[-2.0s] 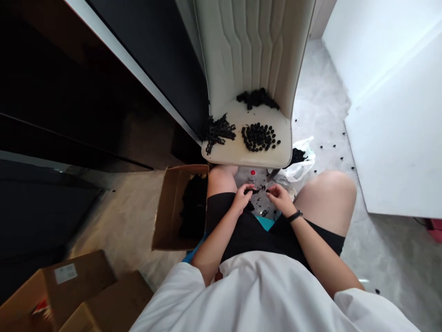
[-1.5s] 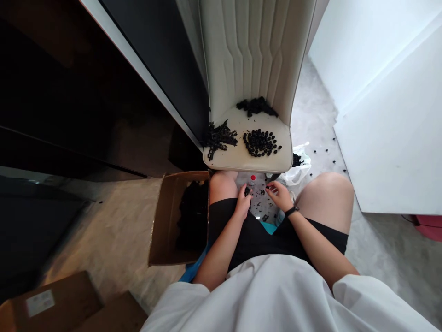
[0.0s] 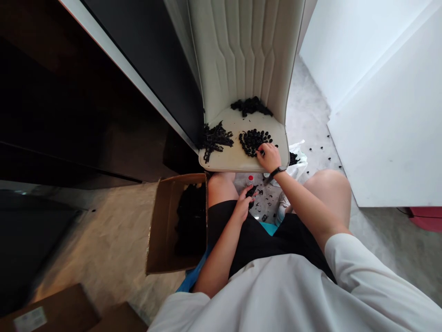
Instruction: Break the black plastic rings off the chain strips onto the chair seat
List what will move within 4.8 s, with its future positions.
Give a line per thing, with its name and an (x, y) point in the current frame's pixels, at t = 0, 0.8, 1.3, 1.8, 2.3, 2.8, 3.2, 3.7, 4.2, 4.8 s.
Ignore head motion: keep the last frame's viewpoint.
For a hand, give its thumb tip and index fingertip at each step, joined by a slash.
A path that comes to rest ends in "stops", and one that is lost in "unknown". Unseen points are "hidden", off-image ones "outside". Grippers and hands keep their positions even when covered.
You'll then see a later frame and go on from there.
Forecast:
black plastic chain strip: (251, 192) (256, 193) (259, 197) (259, 202) (257, 199) (257, 198) (257, 197) (253, 203) (248, 197) (259, 194)
small black plastic ring: hidden hidden hidden hidden hidden hidden hidden hidden (271, 198) (267, 181)
left hand: (253, 201)/(253, 186) (255, 205)/(257, 196) (256, 208)/(258, 200) (260, 197)/(261, 199) (263, 202)/(256, 200) (260, 198)/(255, 199) (259, 197)/(257, 199) (256, 199)/(250, 206) (244, 188)/(253, 194) (263, 199)/(261, 194)
right hand: (258, 152)/(258, 152) (267, 190)/(265, 201) (265, 194)/(267, 200) (261, 202)/(268, 209) (265, 193)/(266, 201) (261, 201)/(261, 197) (260, 202)/(265, 204) (270, 203)/(274, 210) (273, 202)/(268, 197) (268, 181)/(268, 180)

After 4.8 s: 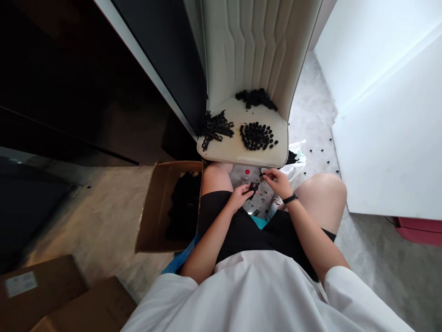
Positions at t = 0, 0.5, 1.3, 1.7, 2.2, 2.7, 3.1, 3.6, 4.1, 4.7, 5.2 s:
black plastic chain strip: (253, 187) (251, 187) (252, 189) (251, 192) (253, 195) (253, 196) (255, 193) (254, 195) (258, 193) (253, 196) (253, 199)
small black plastic ring: (263, 175) (262, 149) hidden hidden hidden hidden hidden hidden hidden hidden hidden
small black plastic ring: hidden hidden hidden hidden hidden hidden hidden hidden (243, 197) (245, 167) (253, 143)
left hand: (257, 192)/(255, 187) (255, 190)/(255, 190) (254, 192)/(253, 181) (257, 197)/(255, 186) (256, 193)/(255, 201) (251, 196)/(253, 202) (254, 192)/(248, 189) (255, 192)/(251, 201) (244, 194)/(242, 204) (249, 169)/(246, 163) (259, 144)/(256, 134)
right hand: (263, 176)/(263, 175) (262, 151)/(262, 150) (256, 190)/(257, 199) (253, 189)/(256, 198) (253, 189)/(256, 198) (255, 189)/(255, 197) (257, 186)/(258, 195) (255, 188)/(256, 199) (264, 183)/(263, 192) (255, 188)/(252, 197) (255, 190)/(253, 201)

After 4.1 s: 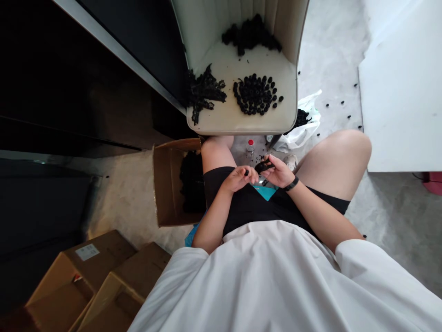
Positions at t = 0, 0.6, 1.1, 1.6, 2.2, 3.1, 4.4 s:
small black plastic ring: (247, 172) (246, 138) (252, 105) hidden hidden hidden hidden
left hand: (245, 169)/(246, 179) (250, 140)/(246, 133) (260, 106)/(255, 92) unknown
right hand: (268, 154)/(268, 164) (259, 161)/(257, 171) (258, 163)/(258, 174) (267, 153)/(266, 166) (266, 154)/(260, 160) (255, 167)/(263, 175) (260, 162)/(261, 174)

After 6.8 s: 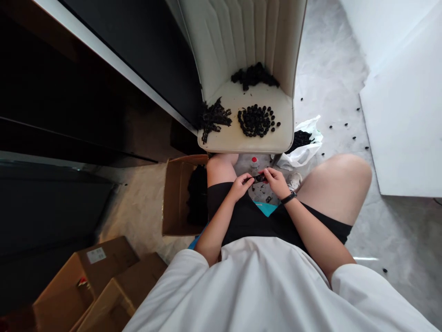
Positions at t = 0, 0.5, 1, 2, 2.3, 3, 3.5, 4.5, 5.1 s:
black plastic chain strip: (257, 178) (254, 181) (254, 182) (254, 185) (252, 186) (254, 186) (255, 184) (255, 188) (261, 182)
small black plastic ring: hidden hidden hidden hidden hidden hidden (244, 188) (248, 124) hidden
left hand: (257, 178)/(253, 182) (255, 180)/(253, 182) (253, 178)/(249, 186) (255, 182)/(254, 191) (253, 181)/(254, 188) (254, 182)/(249, 192) (242, 183)/(240, 192) (248, 127)/(252, 122) (265, 190)/(263, 172)
right hand: (263, 169)/(259, 174) (256, 177)/(257, 185) (256, 175)/(261, 188) (253, 179)/(254, 191) (252, 180)/(256, 190) (255, 179)/(256, 191) (260, 179)/(265, 190) (249, 193)/(256, 200) (261, 177)/(262, 182)

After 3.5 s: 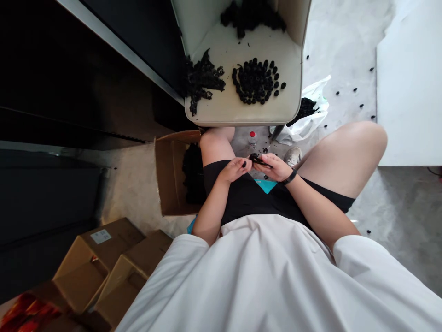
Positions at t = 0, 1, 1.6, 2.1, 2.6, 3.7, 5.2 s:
small black plastic ring: (244, 165) (248, 84) hidden hidden hidden hidden hidden
left hand: (243, 159)/(239, 170) (247, 89)/(253, 83) (268, 167)/(265, 146) (261, 157)/(260, 160) (263, 161)/(261, 161) (264, 164)/(261, 168) (260, 154)/(252, 167)
right hand: (264, 154)/(268, 167) (249, 171)/(257, 177) (263, 152)/(263, 158) (271, 141)/(266, 145) (263, 152)/(255, 153) (254, 159)/(263, 169) (260, 150)/(264, 164)

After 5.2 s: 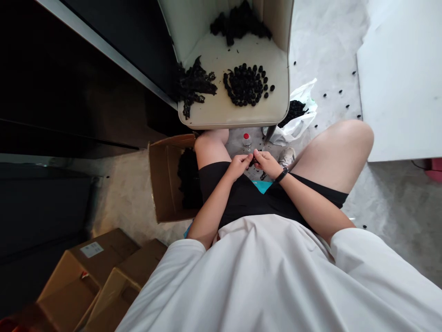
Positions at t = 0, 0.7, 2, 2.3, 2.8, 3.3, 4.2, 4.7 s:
left hand: (254, 154)/(247, 167) (230, 148)/(234, 166) (246, 147)/(251, 146) (259, 158)/(256, 158) (257, 159)/(254, 157) (257, 159)/(252, 159) (254, 154)/(249, 155) (254, 154)/(250, 164)
right hand: (254, 150)/(258, 164) (262, 145)/(266, 161) (254, 150)/(261, 162) (256, 147)/(265, 157) (258, 146)/(258, 154) (255, 150)/(259, 161) (254, 151)/(256, 161) (254, 152)/(254, 164)

